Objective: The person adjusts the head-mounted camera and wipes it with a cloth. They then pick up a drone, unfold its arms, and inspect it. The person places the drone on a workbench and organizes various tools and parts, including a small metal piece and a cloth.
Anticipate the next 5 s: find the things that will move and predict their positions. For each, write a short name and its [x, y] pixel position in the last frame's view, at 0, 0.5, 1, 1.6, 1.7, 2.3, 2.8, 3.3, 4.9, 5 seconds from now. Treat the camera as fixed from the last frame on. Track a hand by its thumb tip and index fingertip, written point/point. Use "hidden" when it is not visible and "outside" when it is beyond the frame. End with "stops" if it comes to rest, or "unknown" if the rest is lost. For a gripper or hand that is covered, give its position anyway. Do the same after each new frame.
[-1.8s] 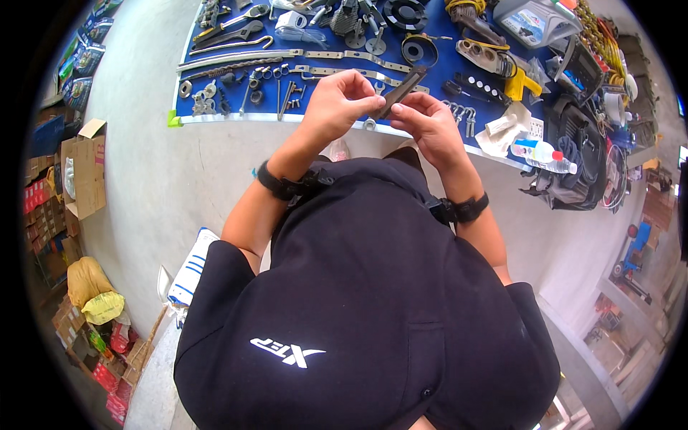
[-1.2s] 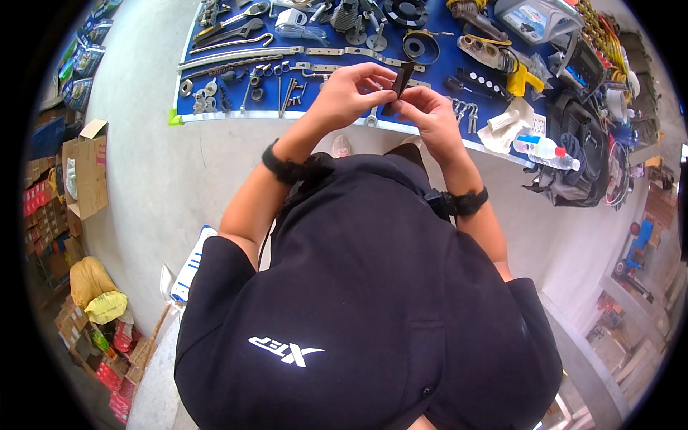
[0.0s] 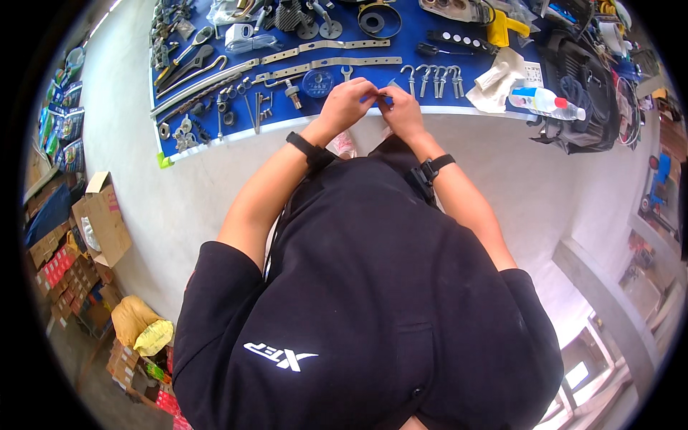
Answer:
dark flat metal bar: [382, 96] [377, 100] [382, 88] [391, 85] stops
round blue plastic case: [317, 83] [317, 83] [317, 83] [317, 83] [317, 83] [317, 83] [317, 83] [317, 83] [350, 86] [353, 85]
left hand: [374, 97]/[375, 93] [375, 100]/[371, 99] [383, 87]/[377, 86] [381, 86]/[373, 80] [373, 91]/[367, 87] [307, 112]/[302, 103] [281, 125]/[275, 116] [290, 106]/[277, 94] [303, 101]/[300, 91] [304, 101]/[301, 91]
right hand: [377, 100]/[378, 94] [391, 110]/[389, 102] [406, 83]/[403, 82] [398, 81]/[397, 78] [395, 81]/[395, 77] [351, 71]/[343, 56] [346, 62]/[325, 47] [339, 73]/[338, 59] [343, 103]/[357, 70] [346, 103]/[360, 70]

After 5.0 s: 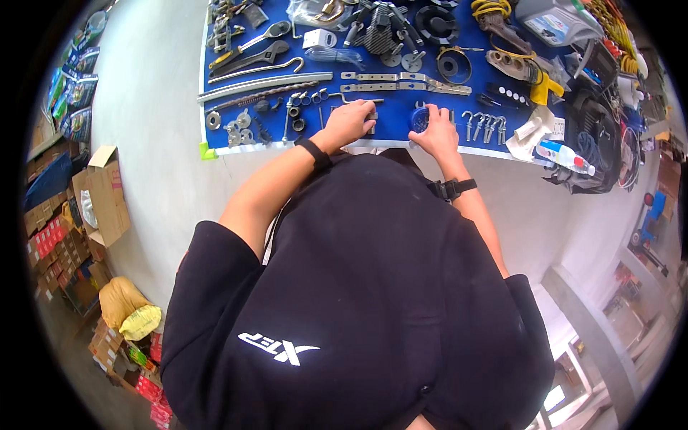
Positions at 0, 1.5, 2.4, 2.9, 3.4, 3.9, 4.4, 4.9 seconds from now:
silver metal hose fitting: [372, 116] [385, 120] [436, 96] [495, 87] [469, 78] [459, 75] [455, 69] [412, 30]
dark blue-grey cloth: [587, 146] [587, 146] [587, 146] [587, 146] [587, 146] [589, 165] [609, 201] [591, 292]
left hand: [374, 124]/[372, 113] [362, 137]/[359, 125] [418, 113]/[420, 104] [484, 97]/[482, 99] [460, 90]/[457, 91] [444, 98]/[436, 97] [446, 82]/[438, 81] [403, 48]/[406, 49]
right hand: [411, 133]/[428, 106] [392, 120]/[385, 106] [434, 107]/[443, 69] [594, 182]/[593, 181] [574, 160]/[574, 161] [592, 168]/[590, 169] [633, 223]/[631, 226] [600, 323]/[599, 326]

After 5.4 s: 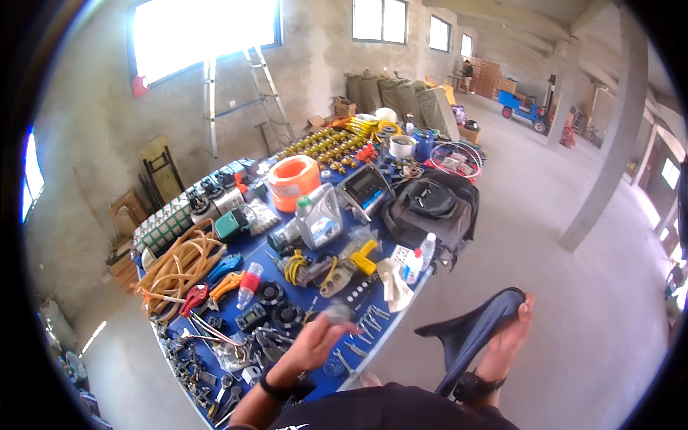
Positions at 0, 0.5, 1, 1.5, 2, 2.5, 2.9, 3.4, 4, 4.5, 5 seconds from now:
silver metal hose fitting: [339, 314] [468, 332] [528, 338] [553, 355] [515, 378] [498, 400] [517, 397] [525, 379] [560, 359] stops
dark blue-grey cloth: [473, 331] [483, 361] [506, 372] [496, 389] [526, 387] [509, 393] [528, 389] [527, 382] [549, 375] stops
left hand: [342, 329]/[353, 320] [476, 350]/[484, 335] [535, 354]/[538, 341] [553, 370]/[542, 372] [512, 394]/[508, 388] [491, 407]/[493, 405] [517, 408]/[507, 412] [525, 394]/[506, 404] unknown
right hand: [525, 307]/[527, 305] [507, 377]/[512, 367] [492, 362]/[493, 346] [493, 387]/[493, 370] [510, 396]/[516, 374] [493, 406]/[485, 390] [517, 405]/[517, 385] [520, 385]/[526, 366] [565, 362]/[561, 347] [553, 366]/[557, 348] [542, 366]/[554, 349]

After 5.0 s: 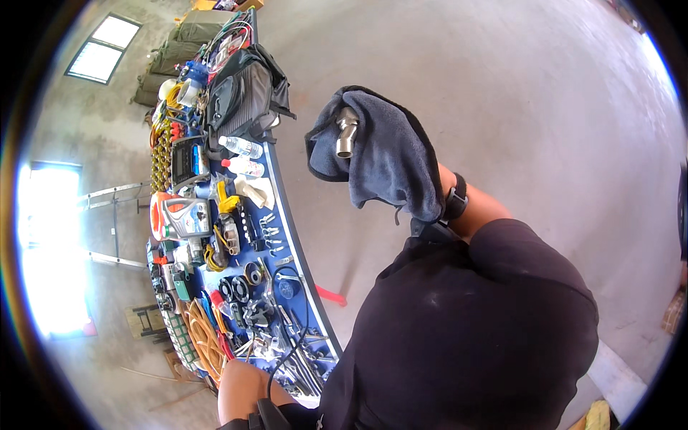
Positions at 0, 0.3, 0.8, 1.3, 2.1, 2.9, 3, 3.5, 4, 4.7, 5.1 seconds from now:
silver metal hose fitting: [347, 129] [349, 126] [345, 169] [323, 203] [314, 292] [296, 336] [289, 341] [298, 333] [292, 301] stops
dark blue-grey cloth: [382, 150] [379, 152] [377, 176] [369, 199] [342, 247] [296, 309] [290, 317] [277, 315] [285, 306] [265, 305] [274, 320]
left hand: outside outside [385, 385]/[367, 395] [376, 401]/[370, 406] [328, 297]/[344, 305] [314, 317]/[324, 325] [309, 321]/[318, 327] [309, 324]/[324, 326] [298, 292]/[312, 292] [329, 330]/[332, 330] [324, 330]/[325, 337]
right hand: [336, 164]/[331, 129] [337, 174]/[333, 140] [376, 220]/[372, 192] [361, 242]/[353, 213] [351, 281]/[327, 264] [300, 321]/[293, 324] [295, 328]/[286, 331] [282, 319]/[272, 321] [293, 306]/[285, 311] [275, 309]/[269, 315] [285, 324]/[279, 329]

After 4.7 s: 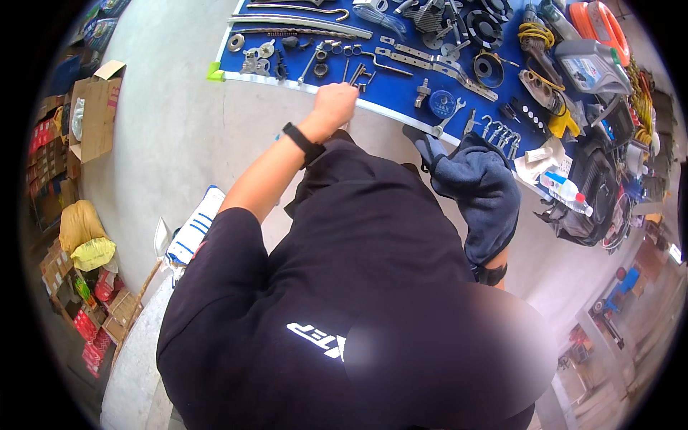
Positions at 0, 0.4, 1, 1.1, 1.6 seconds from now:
dark blue-grey cloth: [480, 188] [454, 177] [436, 174] [445, 175] [512, 247]
left hand: [352, 101]/[348, 102] [355, 91]/[344, 82] [363, 105]/[361, 91] [376, 126]/[386, 106] [470, 211]/[476, 204]
right hand: [461, 180]/[466, 169] [433, 169]/[435, 158] [406, 161]/[416, 153] [420, 162]/[433, 156] [504, 227]/[514, 224]

